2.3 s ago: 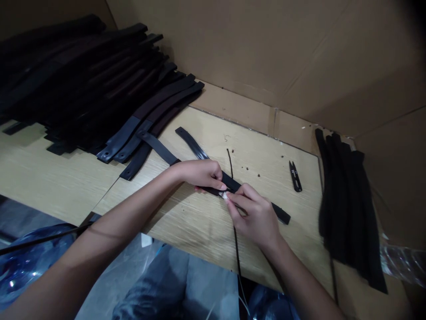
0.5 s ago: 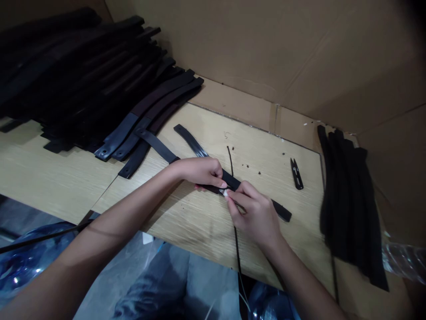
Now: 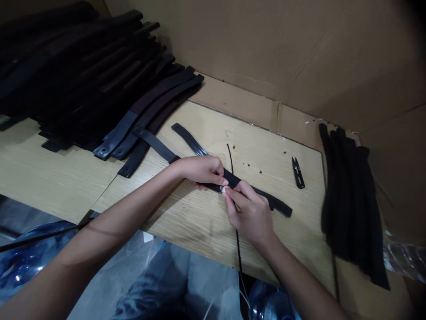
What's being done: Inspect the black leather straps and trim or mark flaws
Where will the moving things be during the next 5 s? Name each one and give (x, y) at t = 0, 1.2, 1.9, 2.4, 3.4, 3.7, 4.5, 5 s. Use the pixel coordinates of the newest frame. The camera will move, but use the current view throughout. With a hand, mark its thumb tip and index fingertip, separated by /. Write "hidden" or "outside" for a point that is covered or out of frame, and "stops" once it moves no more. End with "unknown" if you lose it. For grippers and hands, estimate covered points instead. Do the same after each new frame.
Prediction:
right hand: (229, 193)/(223, 191) (230, 192)/(232, 199) (229, 194)/(234, 201) (229, 194)/(233, 201) (229, 194)/(232, 200) stops

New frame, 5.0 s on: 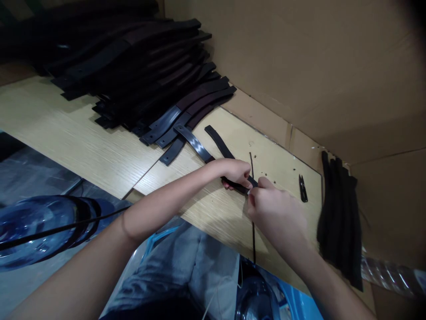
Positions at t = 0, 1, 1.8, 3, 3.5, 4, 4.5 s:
white pen-shaped craft knife: (251, 194) (256, 197) (255, 198) (253, 197) (250, 195) (259, 200) (250, 196)
black leather strap with metal end: (226, 180) (226, 177) (227, 176) (225, 176) (227, 177) (229, 176) (229, 172)
left hand: (252, 189)/(240, 188) (253, 188)/(239, 189) (253, 188)/(240, 187) (252, 187)/(240, 188) (253, 186)/(241, 188) (251, 184)/(242, 189) (243, 188)/(240, 189)
right hand: (255, 196)/(254, 199) (253, 193)/(248, 194) (257, 196)/(253, 200) (251, 194)/(245, 193) (249, 194)/(246, 192) (262, 203)/(259, 200) (255, 202)/(249, 203)

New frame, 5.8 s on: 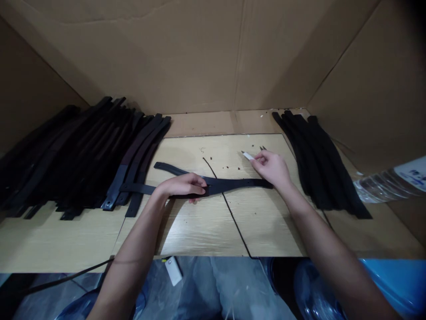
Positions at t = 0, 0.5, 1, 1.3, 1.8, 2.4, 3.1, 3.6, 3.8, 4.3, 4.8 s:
white pen-shaped craft knife: (251, 158) (228, 190) (228, 191) (225, 192) (221, 195) (224, 193) (223, 192) (224, 186) (220, 188) (213, 198) (209, 197)
black leather strap with metal end: (185, 191) (184, 192) (184, 193) (183, 193) (182, 194) (182, 194) (182, 195) (178, 199) (178, 200) (179, 199) (183, 199)
left hand: (207, 194)/(200, 197) (206, 195)/(204, 196) (206, 195)/(204, 196) (207, 196)/(203, 198) (207, 195)/(206, 200) (207, 190)/(207, 198) (209, 189)/(207, 199) (205, 204)/(205, 201) stops
right hand: (252, 161)/(254, 161) (230, 193)/(230, 192) (228, 194)/(229, 193) (226, 194)/(227, 194) (221, 195)/(223, 197) (224, 195)/(225, 195) (222, 195)/(222, 194) (229, 188)/(225, 183) (228, 190)/(223, 185) (217, 199)/(221, 200) (211, 200)/(219, 200)

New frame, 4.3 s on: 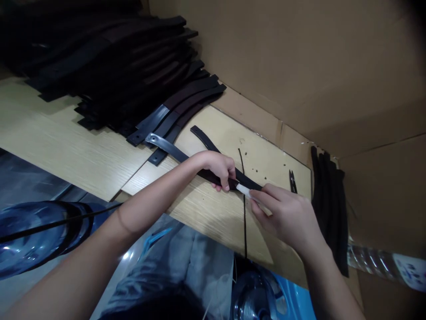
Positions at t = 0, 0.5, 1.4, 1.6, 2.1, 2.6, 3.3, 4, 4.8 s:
left hand: (228, 193)/(231, 192) (228, 193)/(231, 190) (228, 193)/(230, 189) (228, 193)/(229, 189) (229, 193)/(230, 190) (235, 194)/(232, 191) stops
right hand: (256, 198)/(253, 199) (250, 196)/(252, 198) (250, 192)/(250, 196) (254, 192)/(250, 192) (252, 194)/(248, 192) (248, 192)/(244, 190) (253, 197)/(247, 193) (246, 194)/(240, 191) (251, 197)/(247, 193)

